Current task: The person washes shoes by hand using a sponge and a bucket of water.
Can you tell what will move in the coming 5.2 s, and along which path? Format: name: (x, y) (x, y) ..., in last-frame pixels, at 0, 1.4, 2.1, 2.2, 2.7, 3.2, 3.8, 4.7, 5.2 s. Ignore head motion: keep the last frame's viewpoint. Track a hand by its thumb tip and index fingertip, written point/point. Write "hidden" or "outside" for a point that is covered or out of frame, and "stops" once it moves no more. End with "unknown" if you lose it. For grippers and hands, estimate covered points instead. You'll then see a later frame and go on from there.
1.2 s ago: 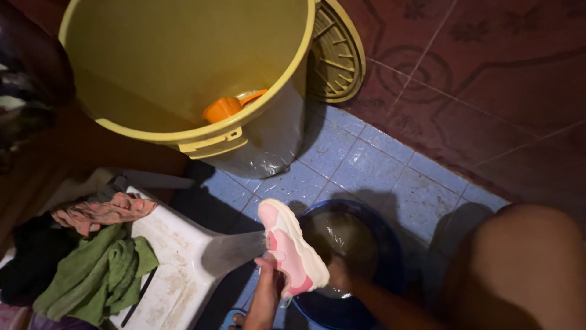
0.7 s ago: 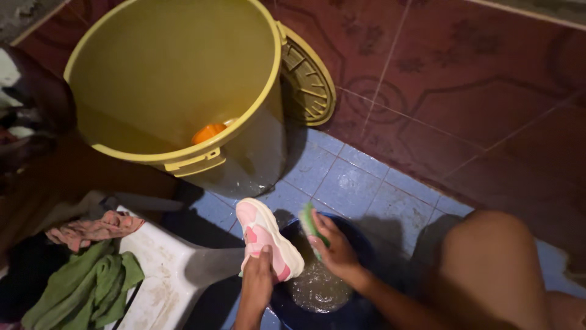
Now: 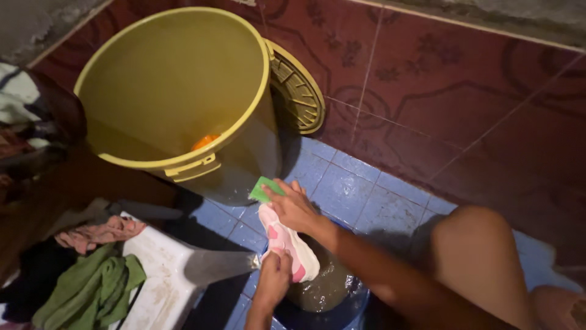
pink and white sneaker: (287, 244) (275, 237) (289, 236) (293, 235) (291, 233) (285, 227) (276, 222) (301, 232) (314, 234)
green scrub brush: (266, 191) (270, 208) (296, 190) (305, 177) (308, 191) (300, 206) (293, 238) (305, 195) (313, 174)
left hand: (283, 253)/(284, 263) (289, 253)/(284, 251) (300, 269)/(299, 259) (304, 268)/(304, 253) (304, 266)/(304, 262) (309, 270)/(301, 247) (301, 263)/(298, 239) (299, 260)/(298, 251) (305, 273)/(307, 252)
right hand: (276, 215)/(263, 195) (280, 217)/(267, 201) (304, 207)/(293, 195) (305, 192)/(299, 177) (316, 212)/(306, 195) (307, 225)/(297, 202) (301, 247)/(285, 227) (313, 215)/(298, 195) (316, 184)/(309, 173)

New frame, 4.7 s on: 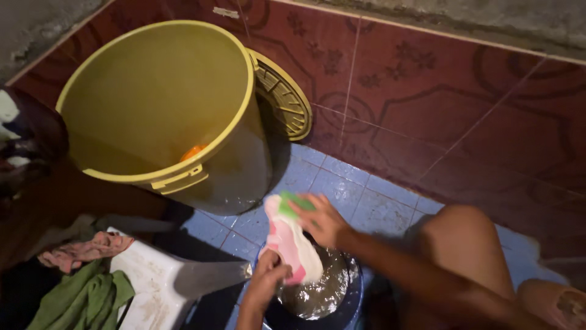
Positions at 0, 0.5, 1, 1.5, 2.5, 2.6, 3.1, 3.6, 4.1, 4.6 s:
pink and white sneaker: (291, 242) (305, 243) (277, 241) (273, 232) (259, 242) (263, 246) (256, 252) (295, 275) (293, 275) (273, 302)
green scrub brush: (295, 204) (302, 184) (319, 235) (311, 196) (322, 245) (320, 241) (327, 237) (332, 252) (330, 245) (336, 214)
left hand: (290, 270)/(289, 261) (296, 282)/(298, 261) (257, 271)/(259, 269) (269, 281)/(273, 233) (297, 269)/(275, 259) (299, 268)/(277, 258) (304, 277)/(278, 268) (290, 272)/(285, 277) (297, 277)/(275, 265) (276, 312)/(254, 284)
right hand: (303, 224)/(288, 204) (305, 194)/(298, 183) (320, 245)/(312, 223) (320, 214)/(313, 188) (327, 257)/(318, 231) (325, 250)/(319, 225) (321, 237)/(324, 224) (320, 253)/(330, 241) (320, 240)/(329, 231) (325, 215)/(339, 201)

